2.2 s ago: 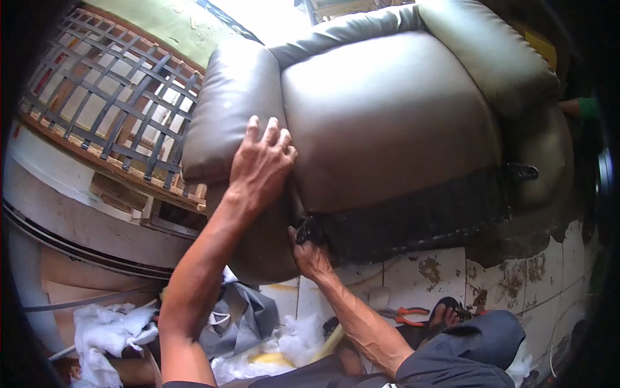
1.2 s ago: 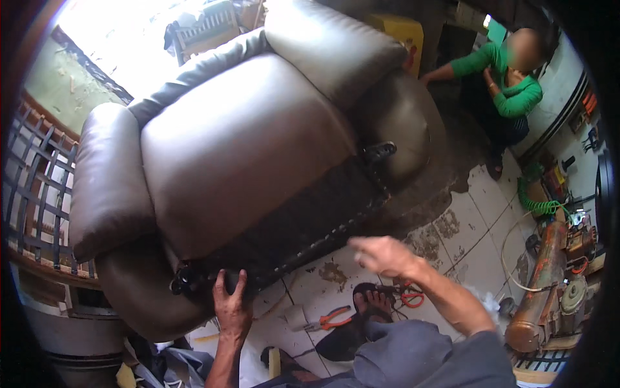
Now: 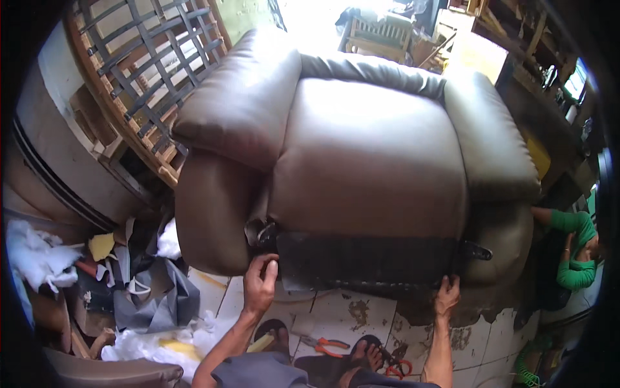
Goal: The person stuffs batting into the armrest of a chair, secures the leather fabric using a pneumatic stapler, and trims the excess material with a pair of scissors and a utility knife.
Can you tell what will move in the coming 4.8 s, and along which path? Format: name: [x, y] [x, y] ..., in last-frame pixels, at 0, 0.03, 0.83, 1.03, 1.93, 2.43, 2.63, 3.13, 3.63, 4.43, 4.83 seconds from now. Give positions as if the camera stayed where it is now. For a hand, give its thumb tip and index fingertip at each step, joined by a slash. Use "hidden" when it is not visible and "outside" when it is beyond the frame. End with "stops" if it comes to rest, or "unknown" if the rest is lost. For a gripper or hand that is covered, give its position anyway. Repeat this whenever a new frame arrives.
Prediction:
wad of white batting: [169, 240] [169, 240] [169, 240] [169, 240] [236, 326] [261, 319] [255, 316] [240, 284] [234, 317] [266, 265] [248, 257]
left hand: [276, 264]/[274, 260] [271, 264]/[270, 257] [282, 316]/[270, 318] [208, 271]/[199, 269] [246, 318]/[255, 319] [275, 286]/[278, 271] [280, 276]/[272, 247] [284, 280]/[275, 261] [260, 315]/[256, 297] [231, 271]/[230, 235] [232, 280]/[223, 247]
right hand: [448, 276]/[451, 273] [446, 275]/[449, 272] [448, 274]/[455, 269] [449, 279]/[459, 270] [273, 349]/[272, 330] [319, 316]/[315, 285] [315, 309]/[315, 273] [261, 292]/[262, 261] [253, 345]/[245, 301] [247, 286]/[263, 265] [244, 254]/[236, 245]

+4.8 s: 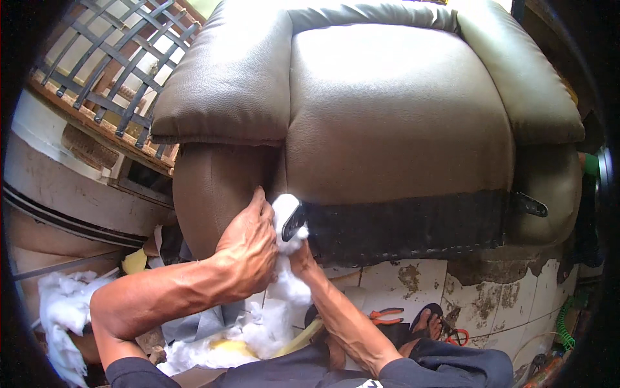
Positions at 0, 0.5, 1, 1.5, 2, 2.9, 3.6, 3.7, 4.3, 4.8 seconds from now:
wad of white batting: [289, 238] [287, 235] [298, 202] [288, 210] [292, 218] [297, 212] [295, 210] [294, 211] [290, 218] [278, 212]
left hand: [273, 271]/[257, 235] [269, 254]/[261, 236] [268, 257]/[258, 239] [265, 263]/[261, 245] [271, 250]/[269, 231] [275, 263]/[264, 248] [279, 265]/[270, 256] [281, 265]/[271, 258] [277, 274]/[265, 260] [274, 283]/[264, 265]
right hand: [283, 236]/[274, 226] [297, 266]/[302, 245] [274, 229]/[272, 212] [276, 247]/[273, 231] [285, 282]/[286, 278] [271, 204]/[263, 216] [273, 193]/[262, 214] [286, 216]/[267, 226] [262, 188]/[262, 194] [266, 226]/[264, 220]

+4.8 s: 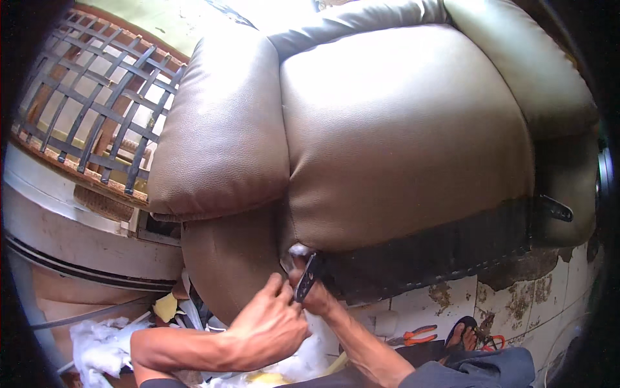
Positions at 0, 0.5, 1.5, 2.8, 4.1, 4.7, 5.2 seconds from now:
wad of white batting: [298, 251] [287, 260] hidden hidden hidden hidden hidden
left hand: [299, 330]/[288, 313] [284, 306]/[272, 276] [287, 257]/[272, 241] [280, 249]/[273, 248] [303, 233]/[295, 233] [288, 270]/[294, 264] [266, 272]/[271, 265]
right hand: [286, 273]/[284, 264] [268, 264]/[272, 259] [289, 285]/[299, 254] [290, 291]/[287, 279] [312, 281]/[309, 273] [301, 287]/[301, 286] [334, 308]/[328, 298]

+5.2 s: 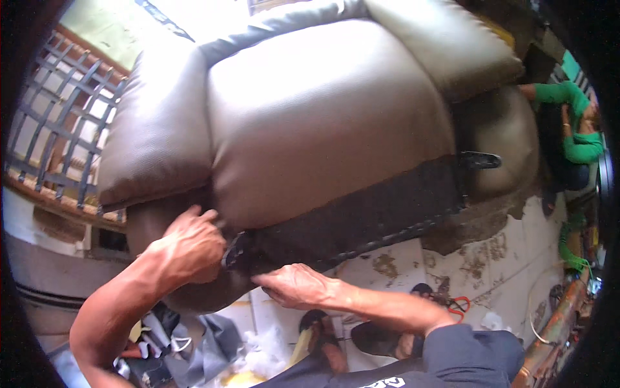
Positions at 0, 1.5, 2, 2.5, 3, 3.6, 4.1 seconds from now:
left hand: [203, 260]/[207, 254] [213, 250]/[207, 253] [207, 240]/[201, 235] [414, 184]/[425, 155] [416, 206]/[428, 180] [407, 206]/[424, 181] [411, 208]/[422, 185]
right hand: [274, 289]/[266, 280] [228, 195]/[213, 159] [447, 239]/[446, 229] [424, 263]/[420, 256] [453, 246]/[450, 236] [451, 140]/[440, 136] [454, 133]/[441, 133]

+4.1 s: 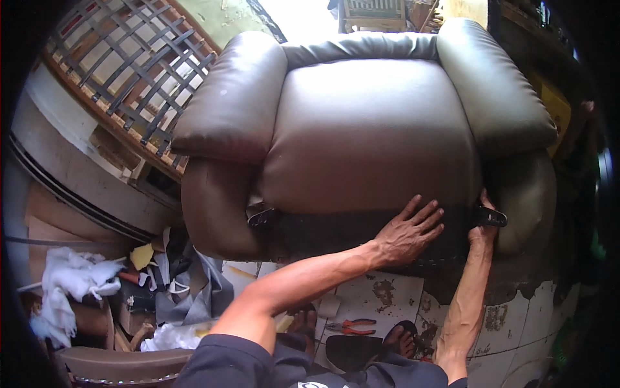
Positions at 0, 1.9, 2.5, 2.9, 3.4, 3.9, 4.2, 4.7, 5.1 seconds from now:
black fabric flap: [358, 233] [383, 241] [385, 240] [387, 241] [392, 241] [397, 239] [395, 243] [381, 248] [373, 224]
left hand: [426, 244]/[442, 226] [300, 244]/[296, 261] [306, 251]/[302, 258] [305, 257]/[299, 266] [273, 303]/[275, 308] [309, 263]/[318, 271] [308, 269]/[313, 275] [299, 268]/[304, 272] [283, 260]/[289, 268]
right hand: [488, 188]/[478, 186] [491, 193]/[481, 188] [490, 198]/[486, 188] [494, 197]/[486, 187] [498, 200]/[491, 192] [497, 207]/[494, 193] [493, 209]/[494, 194] [438, 354]/[454, 347] [424, 379]/[441, 372]

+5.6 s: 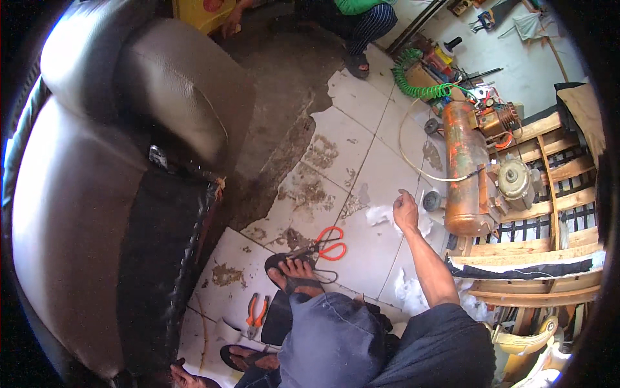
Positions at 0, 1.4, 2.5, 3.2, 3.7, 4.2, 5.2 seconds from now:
orange-handled pliers: [255, 316] [257, 317] [332, 217] [332, 217] [332, 217] [332, 217] hidden
blue pneumatic stapler: [442, 66] [442, 66] [442, 66] [442, 66] [320, 151] [322, 161] [177, 369]
black fabric flap: [160, 262] [179, 258] [175, 254] [165, 262] [173, 239] [174, 256] [176, 232]
left hand: [167, 364]/[177, 358] [179, 358]/[188, 354] [178, 360]/[186, 356] [178, 368]/[187, 369] [158, 325]/[162, 332] [181, 357]/[188, 355] [182, 348]/[185, 345]
right hand: [398, 202]/[399, 191] [274, 307]/[253, 307] [351, 144]/[355, 135] [364, 124]/[356, 110] [334, 140]/[321, 129] [330, 150]/[320, 139] [231, 305]/[232, 293]

